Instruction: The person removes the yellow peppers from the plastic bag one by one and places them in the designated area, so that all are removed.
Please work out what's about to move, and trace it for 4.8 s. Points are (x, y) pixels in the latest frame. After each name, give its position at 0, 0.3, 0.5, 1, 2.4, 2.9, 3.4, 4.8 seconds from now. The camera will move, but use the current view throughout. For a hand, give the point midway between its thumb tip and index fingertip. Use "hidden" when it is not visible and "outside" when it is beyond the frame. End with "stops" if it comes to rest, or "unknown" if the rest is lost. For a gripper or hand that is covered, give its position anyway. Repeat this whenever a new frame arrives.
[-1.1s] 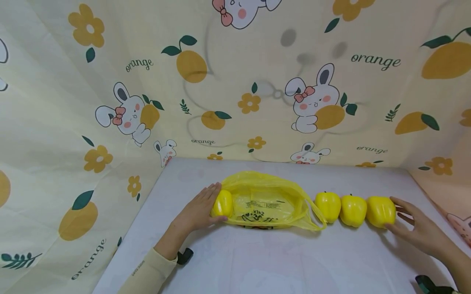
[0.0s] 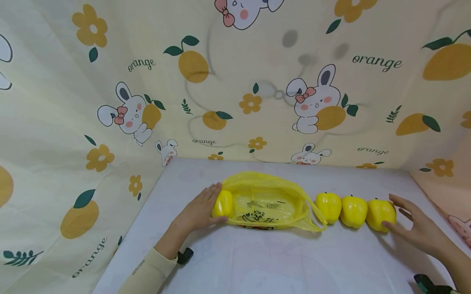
right hand: (387, 208) (380, 201) (373, 199) (345, 196) (281, 200) (265, 202) (250, 202) (233, 203)

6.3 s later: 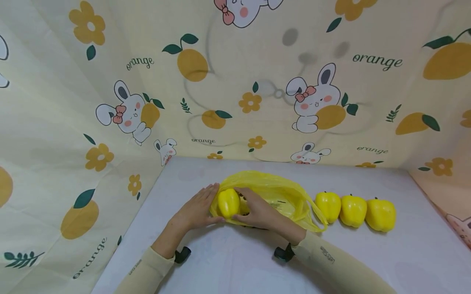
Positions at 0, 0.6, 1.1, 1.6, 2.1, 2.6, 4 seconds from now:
yellow pepper: (229, 203) (236, 201) (248, 199) (261, 195) (278, 192) (298, 192) (357, 189)
right hand: (237, 203) (245, 202) (257, 198) (272, 196) (289, 193) (308, 193) (368, 190)

